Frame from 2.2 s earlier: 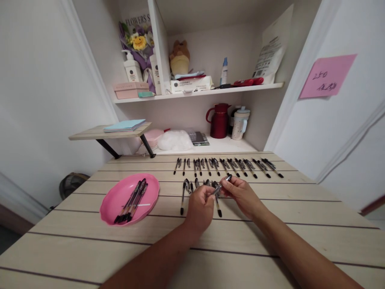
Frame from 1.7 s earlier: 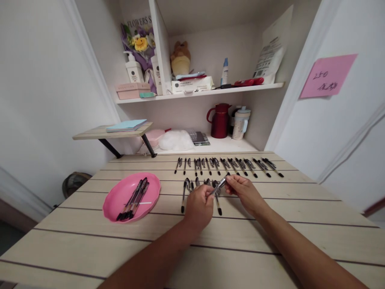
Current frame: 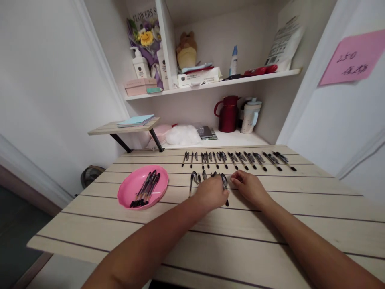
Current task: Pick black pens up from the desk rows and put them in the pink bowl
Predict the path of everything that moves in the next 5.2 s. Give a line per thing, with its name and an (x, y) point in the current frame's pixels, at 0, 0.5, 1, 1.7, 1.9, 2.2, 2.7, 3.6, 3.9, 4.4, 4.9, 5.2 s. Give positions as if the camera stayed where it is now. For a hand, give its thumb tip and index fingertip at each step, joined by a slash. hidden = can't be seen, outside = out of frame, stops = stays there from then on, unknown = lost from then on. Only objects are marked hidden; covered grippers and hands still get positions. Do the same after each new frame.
black pen: (226, 191) (227, 183) (229, 177) (228, 185) (223, 194) (224, 191) (223, 191) stops
left hand: (226, 193)/(221, 185) (230, 194)/(228, 187) (234, 196)/(233, 189) (231, 193)/(232, 189) (226, 199)/(229, 198) (225, 197)/(228, 199) (225, 197)/(228, 200) (224, 197)/(228, 200) (223, 197)/(227, 204) (223, 197)/(228, 203) (222, 196)/(227, 201) (222, 195)/(225, 203)
right hand: (234, 180)/(232, 182) (235, 182)/(232, 182) (238, 184)/(234, 183) (245, 172)/(242, 171) (240, 168)/(241, 167) (235, 170)/(235, 170) (234, 171)/(234, 170) (230, 175)/(229, 171) (230, 174)/(230, 177) (232, 174)/(231, 177) (231, 175)/(228, 174) (232, 175)/(229, 174)

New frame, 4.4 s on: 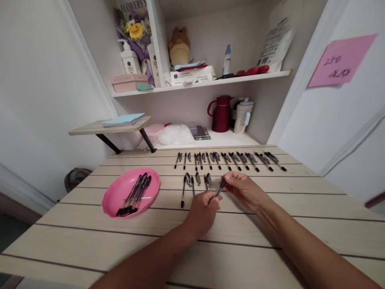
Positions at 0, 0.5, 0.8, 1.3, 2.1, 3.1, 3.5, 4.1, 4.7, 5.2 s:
black pen: (217, 195) (216, 193) (215, 193) (210, 187) (213, 191) (216, 189) (215, 190) (203, 179) (195, 171) (194, 171)
black and clear pen cap: (229, 182) (229, 182) (229, 182) (229, 182) (231, 170) (224, 173) (221, 177) (196, 159) (181, 158) (180, 158)
left hand: (217, 201)/(222, 207) (216, 200)/(221, 205) (215, 199)/(219, 208) (211, 193)/(216, 195) (218, 194)/(220, 191) (219, 196)/(222, 195) (216, 197)/(218, 203) (205, 180)/(209, 178) (200, 177)/(200, 173) (202, 179)/(202, 175)
right hand: (226, 177)/(225, 180) (225, 178)/(222, 177) (225, 178)/(222, 177) (229, 172)/(227, 175) (233, 171)/(234, 174) (227, 174)/(224, 169) (223, 179)/(220, 175) (222, 177)/(223, 187) (209, 195)/(217, 205) (208, 194)/(215, 206)

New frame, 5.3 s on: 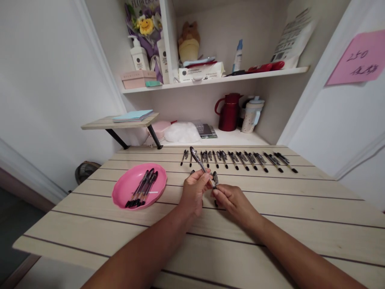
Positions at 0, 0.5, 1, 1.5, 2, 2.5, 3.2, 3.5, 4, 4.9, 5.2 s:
black pen: (203, 168) (147, 166) (137, 187) (137, 185) (137, 185) (137, 185) (137, 185) (137, 185) (137, 185) hidden hidden
black pen: (215, 197) (215, 197) (215, 197) (215, 197) (214, 177) (221, 192) (225, 191) (219, 195) stops
black and clear pen cap: (194, 153) (152, 155) (141, 176) hidden hidden hidden hidden hidden hidden hidden hidden
left hand: (210, 175)/(209, 172) (149, 172)/(150, 166) (135, 187)/(137, 188) (208, 194)/(206, 194) (217, 194)/(216, 184) (220, 195)/(221, 191) (220, 195)/(222, 189) (215, 199)/(217, 195) (212, 201)/(215, 197) (215, 201)/(217, 195) (217, 202)/(218, 194)
right hand: (215, 191)/(220, 203) (230, 178)/(229, 185) (228, 181)/(231, 190) (226, 184)/(226, 189) (227, 183)/(224, 184) (224, 188)/(218, 183) (231, 176)/(232, 180) (232, 176)/(231, 175) (233, 177)/(231, 171) stops

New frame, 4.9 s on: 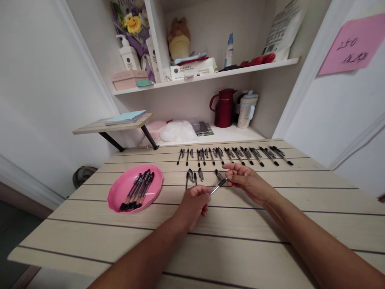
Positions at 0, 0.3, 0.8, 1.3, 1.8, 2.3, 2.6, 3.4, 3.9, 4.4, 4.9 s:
black pen: (212, 191) (212, 192) (216, 193) (216, 194) (215, 193) (215, 192) (214, 192) (201, 183) (200, 177) stops
black and clear pen cap: (218, 175) (218, 175) (218, 175) (218, 175) (218, 175) (218, 175) (218, 175) (214, 172) (213, 152) (208, 159) (204, 164)
left hand: (211, 200)/(213, 193) (212, 200)/(214, 192) (219, 201)/(217, 193) (219, 200)/(216, 192) (219, 200)/(216, 192) (217, 199)/(215, 192) (217, 199)/(215, 192) (203, 184)/(202, 188) (202, 183)/(199, 187) (201, 183)/(199, 187) (200, 183)/(198, 185)
right hand: (227, 177)/(224, 168) (227, 177)/(224, 168) (227, 174)/(229, 177) (228, 172)/(225, 174) (227, 174)/(225, 174) (227, 172)/(223, 172) (227, 174)/(224, 173) (214, 177)/(217, 174) (214, 155)/(214, 152) (209, 160)/(209, 157) (203, 166)/(202, 164)

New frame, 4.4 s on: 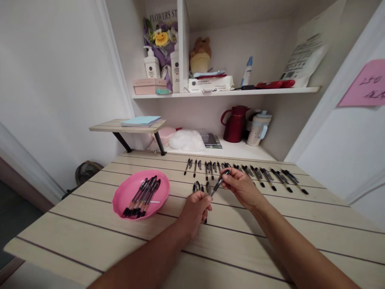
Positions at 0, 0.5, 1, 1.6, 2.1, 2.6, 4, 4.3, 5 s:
black pen: (212, 193) (211, 192) (208, 191) (144, 182) (145, 187) (138, 194) stops
black pen: (203, 189) (203, 189) (203, 189) (203, 189) (203, 189) (204, 202) (210, 198) (213, 203) (213, 200)
black and clear pen cap: (224, 175) (220, 179) (217, 179) (151, 170) (151, 181) hidden hidden hidden hidden
left hand: (212, 199)/(209, 203) (212, 199)/(208, 200) (208, 197)/(206, 198) (147, 185)/(147, 189) (153, 197)/(151, 197) (206, 208)/(204, 201) (212, 203)/(210, 199) (216, 208)/(212, 203) (217, 205)/(211, 201)
right hand: (223, 176)/(222, 173) (217, 182)/(215, 179) (218, 178)/(218, 183) (218, 183)/(217, 189) (216, 185)/(217, 190) (215, 195)/(207, 193) (229, 174)/(229, 174) (231, 174)/(231, 171) (223, 178)/(223, 174)

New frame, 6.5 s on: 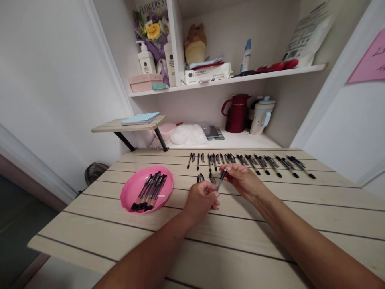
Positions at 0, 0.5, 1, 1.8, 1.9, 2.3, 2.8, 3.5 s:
black pen: (218, 187) (218, 189) (219, 189) (217, 189) (217, 190) (217, 190) (215, 187) (200, 175)
left hand: (221, 195)/(217, 191) (223, 193)/(217, 191) (222, 193)/(218, 192) (222, 194)/(216, 191) (222, 194)/(216, 191) (220, 194)/(215, 190) (218, 194)/(214, 191) (200, 179)/(199, 181)
right hand: (225, 168)/(223, 168) (225, 167)/(224, 169) (227, 166)/(222, 168) (227, 165)/(221, 167) (226, 168)/(222, 167) (224, 171)/(225, 172) (224, 169)/(221, 170) (211, 182)/(212, 179)

